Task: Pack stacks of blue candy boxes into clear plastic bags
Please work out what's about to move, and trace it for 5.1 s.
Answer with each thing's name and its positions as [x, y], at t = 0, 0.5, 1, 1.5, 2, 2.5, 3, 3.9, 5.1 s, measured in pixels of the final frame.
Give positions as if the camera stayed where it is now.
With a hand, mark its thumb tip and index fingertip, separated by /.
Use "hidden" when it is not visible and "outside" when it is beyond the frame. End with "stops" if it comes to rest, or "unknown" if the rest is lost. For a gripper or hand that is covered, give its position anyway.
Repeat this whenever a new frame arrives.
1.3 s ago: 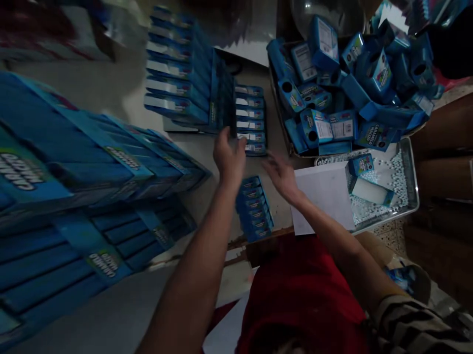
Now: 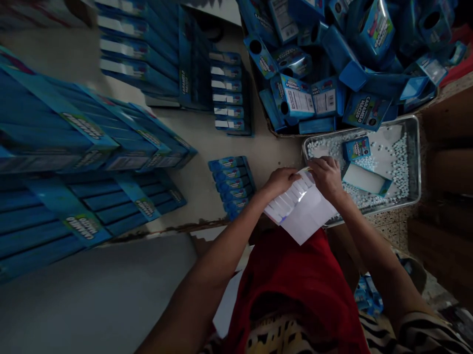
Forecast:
white sticker backing sheet: [302, 206] [302, 210] [302, 189] [293, 185] stops
holographic sticker strip: hidden hidden [303, 189] [270, 198] [223, 192] [205, 195] [171, 182] [214, 164] [218, 164]
left hand: [301, 176]/[299, 181] [300, 175]/[296, 181] [284, 159]/[294, 164] [266, 194]/[266, 195] [217, 192]/[212, 195] [191, 192]/[191, 195] [161, 181]/[165, 182] [206, 163]/[205, 168] [179, 192]/[217, 185]
right hand: [311, 170]/[305, 163] [312, 184]/[307, 181] [316, 191]/[322, 190] [272, 200]/[290, 191] [264, 212]/[272, 183] [208, 190]/[236, 193] [171, 190]/[200, 178] [227, 160]/[233, 164] [178, 157]/[213, 160]

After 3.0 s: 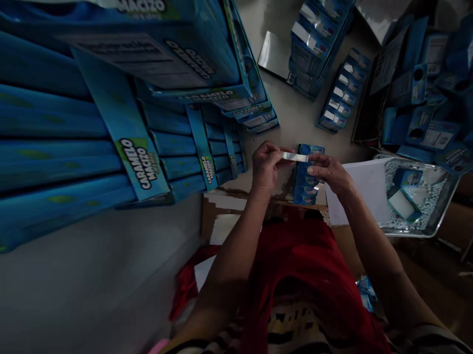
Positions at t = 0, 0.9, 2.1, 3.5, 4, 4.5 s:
white sticker backing sheet: [359, 192] [359, 192] [359, 192] [359, 192] [356, 189] [357, 203]
holographic sticker strip: [296, 157] [304, 149] [308, 150] stops
holographic sticker strip: hidden hidden [317, 168] [303, 161] stops
left hand: [284, 152]/[276, 152] [296, 146]/[292, 149] [308, 170]/[311, 170] [299, 158]/[294, 161] [301, 151]/[298, 151] [362, 186]/[358, 181]
right hand: [307, 167]/[306, 160] [314, 150]/[316, 154] [327, 143]/[332, 152] [314, 160]/[322, 158] [349, 162]/[355, 167] [373, 180]/[372, 180]

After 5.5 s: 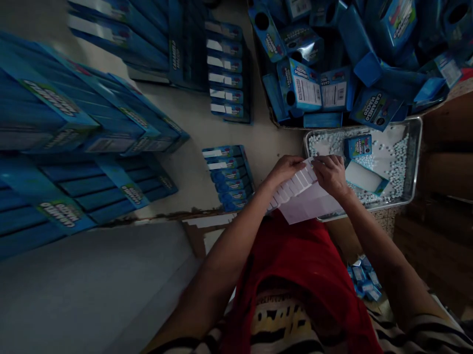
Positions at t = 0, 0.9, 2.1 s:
white sticker backing sheet: [305, 194] [286, 183] [286, 183]
holographic sticker strip: hidden [290, 183] [224, 175]
left hand: [307, 165]/[307, 168] [284, 208]/[283, 172] [213, 174]/[220, 176]
right hand: [315, 167]/[309, 163] [291, 197]/[303, 187] [230, 174]/[233, 164]

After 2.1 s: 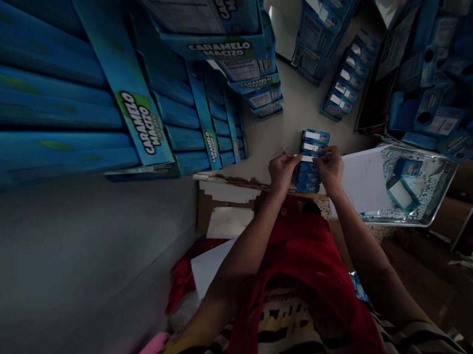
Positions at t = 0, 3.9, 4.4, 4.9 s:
white sticker backing sheet: [361, 182] hidden hidden [224, 252]

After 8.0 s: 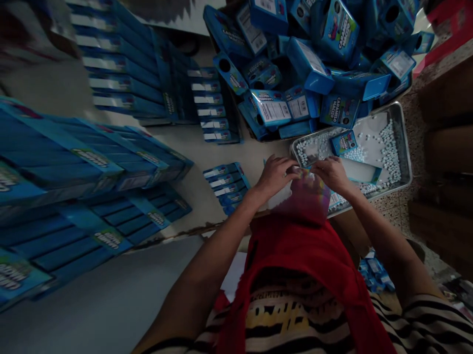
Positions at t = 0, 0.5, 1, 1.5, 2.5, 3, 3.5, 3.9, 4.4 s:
shiny holographic sticker sheet: [299, 195] [298, 200] [294, 201] [295, 200] [289, 200] [291, 200] [288, 194] stops
left hand: [299, 175]/[300, 168] [292, 177]/[293, 174] [284, 174]/[285, 178] [273, 173]/[276, 176] [260, 180]/[262, 175] [263, 182]/[262, 181] [263, 173]/[260, 176] [255, 170]/[254, 173] [256, 170]/[254, 174]
right hand: [311, 169]/[311, 173] [299, 173]/[298, 178] [290, 174]/[289, 179] [281, 177]/[279, 174] [280, 179]/[280, 173] [282, 180]/[280, 176] [270, 171]/[270, 173] [281, 172]/[277, 165] [278, 171]/[279, 171]

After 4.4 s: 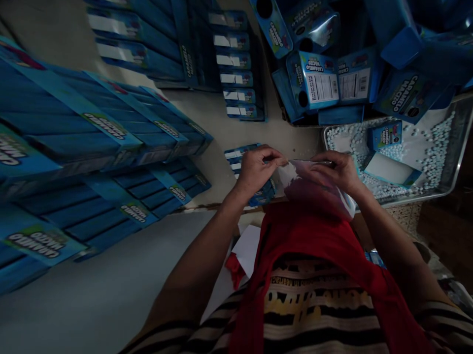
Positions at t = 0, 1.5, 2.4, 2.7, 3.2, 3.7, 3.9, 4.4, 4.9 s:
shiny holographic sticker sheet: [315, 188] [321, 186] [313, 173] [310, 170] stops
holographic sticker strip: hidden hidden [277, 191] [240, 220] [242, 197] [245, 184] [247, 184] [254, 181] [240, 187]
left hand: [285, 159]/[283, 163] [289, 151]/[286, 153] [283, 137]/[283, 143] [215, 161]/[241, 163] [235, 194]/[239, 193] [240, 182]/[239, 184] [242, 182]/[240, 184] [250, 177]/[249, 172] [234, 211]/[240, 208]
right hand: [311, 166]/[310, 163] [300, 149]/[303, 152] [283, 194]/[286, 197] [238, 224]/[254, 220] [243, 195]/[256, 194] [252, 180]/[260, 181] [253, 179]/[261, 181] [254, 178]/[272, 176] [235, 186]/[253, 184]

